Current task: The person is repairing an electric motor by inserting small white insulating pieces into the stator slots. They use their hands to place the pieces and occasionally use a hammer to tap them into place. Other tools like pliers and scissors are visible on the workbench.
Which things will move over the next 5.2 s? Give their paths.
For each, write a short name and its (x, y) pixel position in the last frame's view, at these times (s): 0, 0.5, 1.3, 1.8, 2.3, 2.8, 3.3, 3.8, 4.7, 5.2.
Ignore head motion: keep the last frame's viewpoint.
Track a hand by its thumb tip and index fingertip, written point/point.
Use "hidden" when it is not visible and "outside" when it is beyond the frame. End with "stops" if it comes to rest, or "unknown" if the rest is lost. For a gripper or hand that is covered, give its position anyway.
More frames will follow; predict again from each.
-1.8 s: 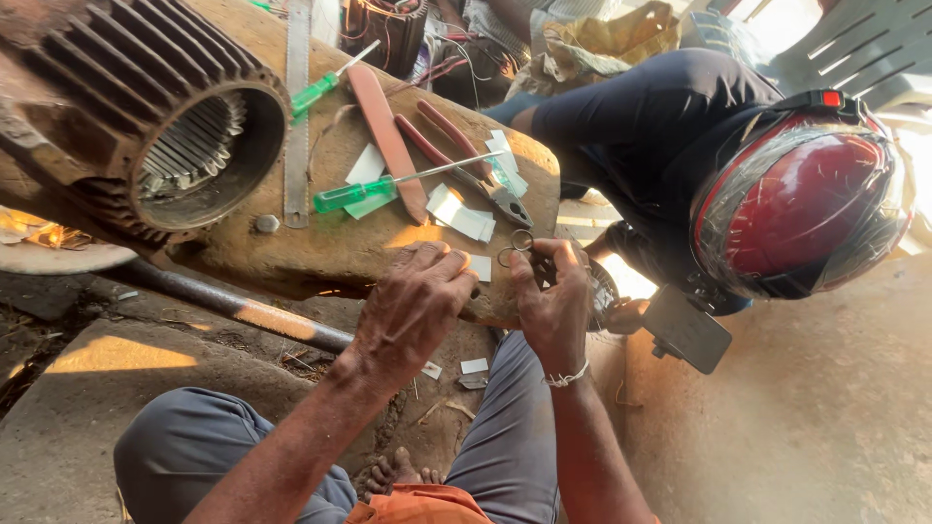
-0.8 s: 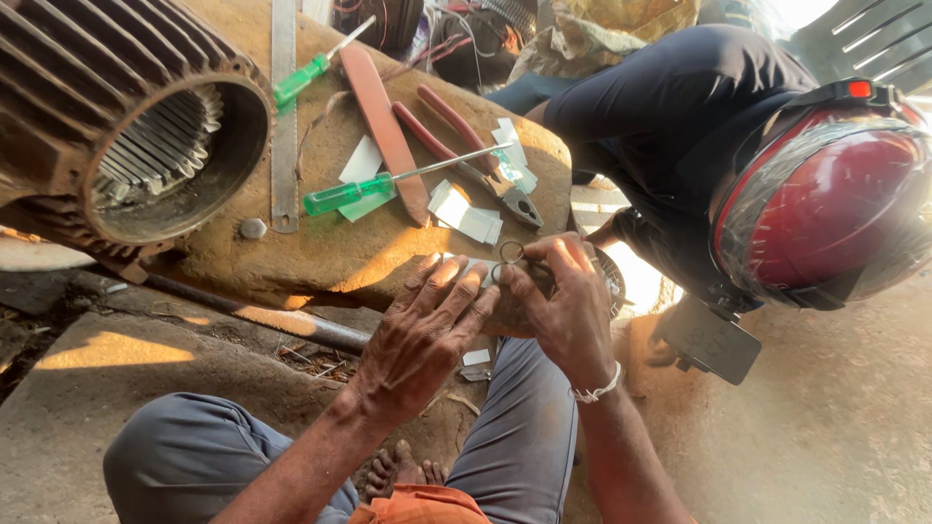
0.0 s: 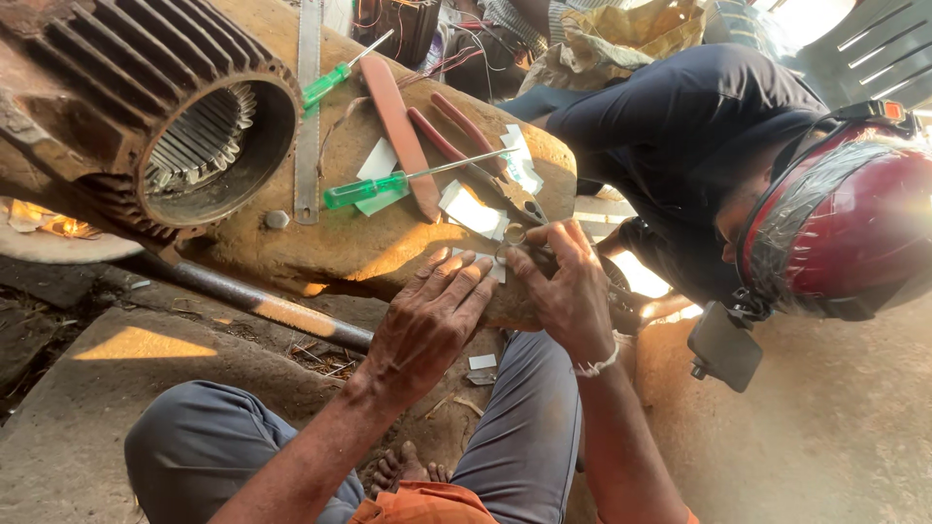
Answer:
rusty finned motor housing: (153, 111) (153, 111) (153, 111) (153, 111) (153, 111) (153, 111) (153, 111) (135, 83) (144, 89) (165, 100)
small white insulating piece: (482, 263) (490, 266) (387, 367) (382, 367) (311, 383) (295, 385) (266, 335) hidden hidden hidden
left hand: (471, 310)/(491, 275) (469, 307)/(484, 273) (376, 359)/(387, 352) (359, 371)/(363, 358) (315, 383)/(315, 365) (281, 386)/(280, 374) (212, 344)/(207, 323) outside (168, 9)/outside (171, 24)/outside
right hand: (508, 253)/(527, 248) (509, 273)/(524, 267) (413, 372)/(409, 355) (367, 398)/(366, 346) (326, 413)/(302, 368) (296, 416)/(284, 368) (248, 358)/(251, 311) (228, 202)/(253, 181) (214, 172)/(225, 164) (210, 180)/(219, 169)

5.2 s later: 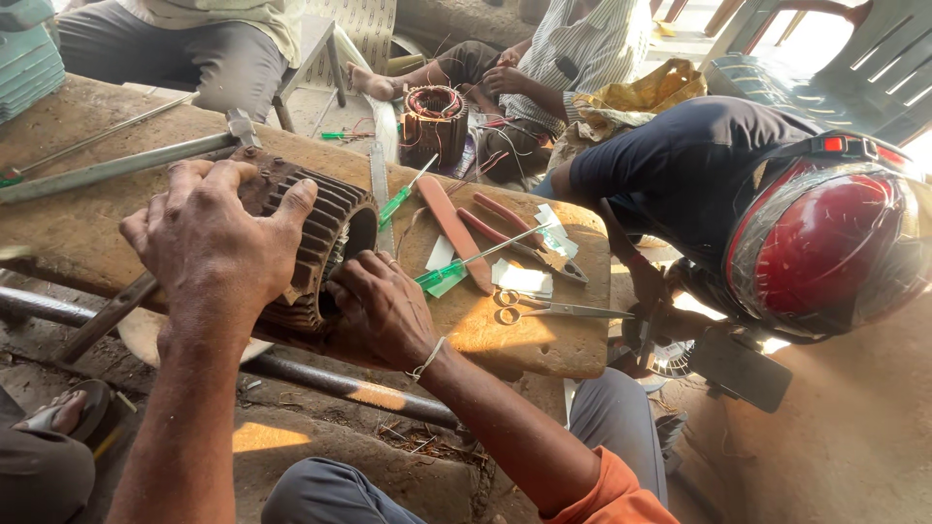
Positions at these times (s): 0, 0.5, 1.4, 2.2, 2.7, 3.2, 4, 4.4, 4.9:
rusty finned motor housing: (306, 240) (304, 239) (291, 263) (299, 250) (299, 260) (290, 276) (223, 326) (194, 361) (259, 284)
small white insulating piece: hidden hidden (355, 213) (353, 266) (349, 283) (346, 300) hidden hidden hidden
left hand: (313, 193)/(256, 179) (310, 193)/(253, 177) (318, 209)/(320, 198) (328, 182)/(315, 179) (338, 188)/(321, 181) (329, 212)/(311, 199) (251, 274)/(238, 254) (206, 292)/(175, 268) (287, 257)/(225, 201)
right hand: (333, 290)/(337, 281) (343, 284)/(341, 275) (338, 226)/(344, 190) (350, 274)/(358, 264) (340, 287)/(348, 283) (330, 311)/(349, 287) (278, 348)/(297, 332) (261, 371)/(271, 364) (296, 337)/(303, 319)

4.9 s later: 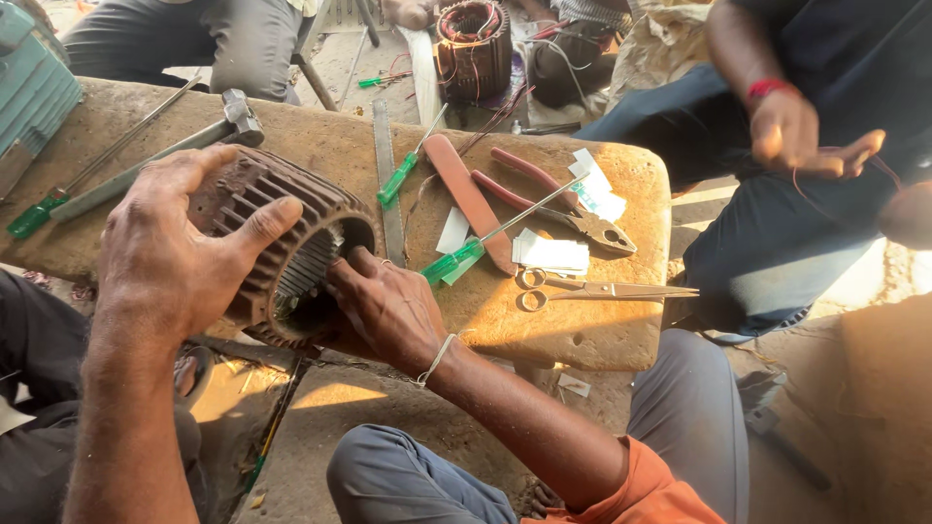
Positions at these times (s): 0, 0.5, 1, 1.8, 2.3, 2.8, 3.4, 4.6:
rusty finned motor housing: (277, 245) (278, 242) (256, 243) (267, 247) (266, 248) (263, 249) (260, 250) (249, 249)
left hand: (293, 212)/(224, 157) (296, 216)/(235, 157) (82, 162)/(84, 170) (253, 187)/(266, 193) (175, 172)/(208, 184) (189, 176)/(205, 187) (180, 170)/(203, 180) (138, 181)/(144, 176)

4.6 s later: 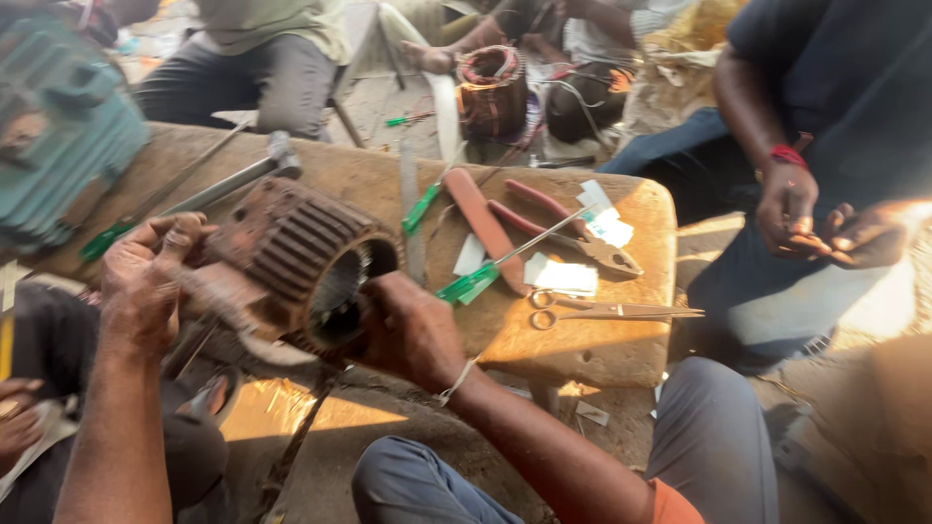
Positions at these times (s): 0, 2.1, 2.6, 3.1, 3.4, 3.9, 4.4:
rusty finned motor housing: (291, 269) hidden hidden hidden (336, 264) (309, 270) (302, 262)
right hand: (359, 311)/(369, 294) (426, 262)/(430, 244) (427, 261)/(429, 245) (425, 264)/(424, 245) (431, 266)/(427, 243) (414, 278)/(413, 264) (408, 278)/(411, 266)

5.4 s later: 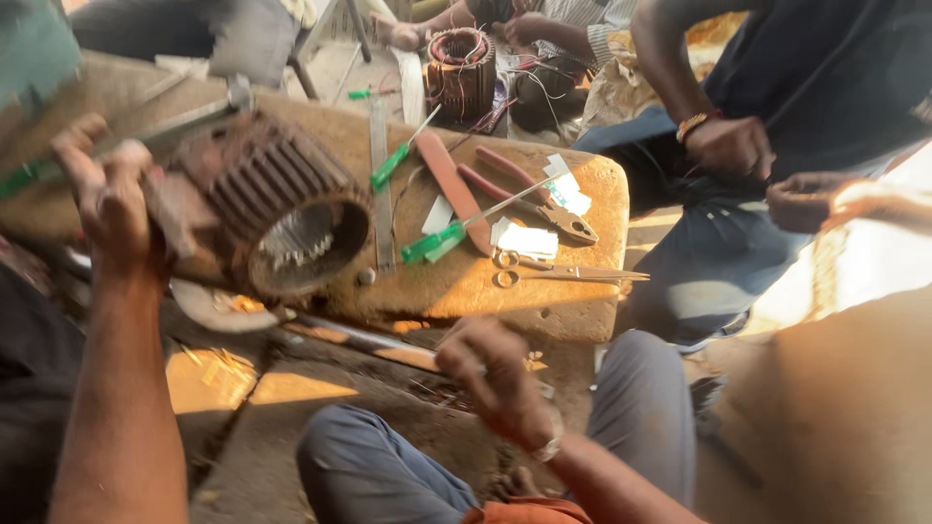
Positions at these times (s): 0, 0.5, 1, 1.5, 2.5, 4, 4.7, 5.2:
small white insulating piece: hidden hidden hidden hidden (475, 461) (476, 461) (477, 474) (476, 481)
left hand: (125, 147)/(98, 110) (402, 426)/(409, 422) (474, 465)/(470, 453) (434, 439)/(444, 463) (475, 448)/(473, 419) (443, 451)/(448, 446) (464, 455)/(470, 448) (464, 461)/(466, 451)
right hand: (452, 346)/(447, 362) (512, 246)/(514, 221) (522, 229)/(528, 224) (552, 285)/(547, 291) (483, 446)/(479, 438) (478, 451)/(479, 442) (478, 457)/(474, 452) (476, 467)/(471, 460)

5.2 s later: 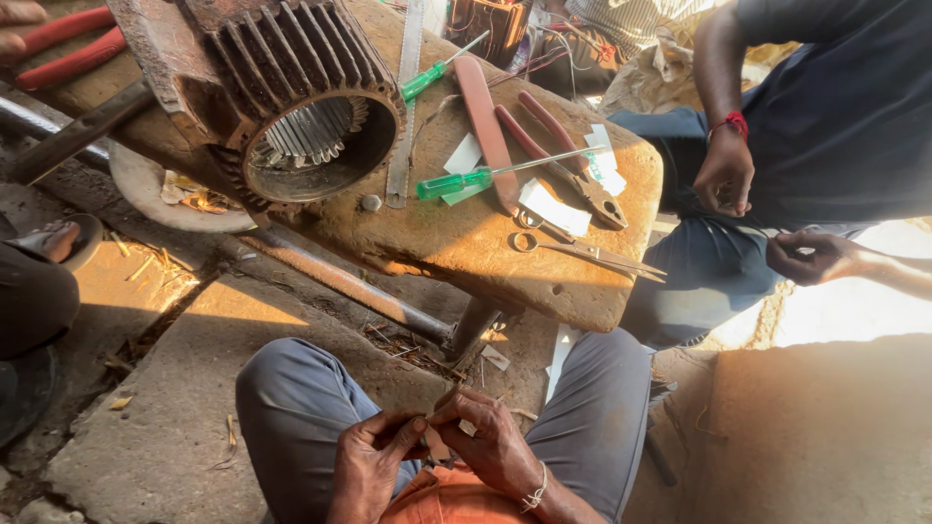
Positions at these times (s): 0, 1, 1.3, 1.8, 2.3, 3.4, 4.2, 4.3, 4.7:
small white insulating piece: (434, 441) (426, 435) (428, 440) (428, 444) (432, 441) (421, 422) (412, 409) (413, 414) (419, 415)
left hand: (423, 418)/(426, 409) (412, 430)/(413, 417) (410, 432)/(411, 420) (411, 432)/(412, 424) (415, 431)/(418, 422) (424, 458)/(421, 451) (418, 446)/(416, 435) (419, 447)/(415, 431) (422, 449)/(424, 436)

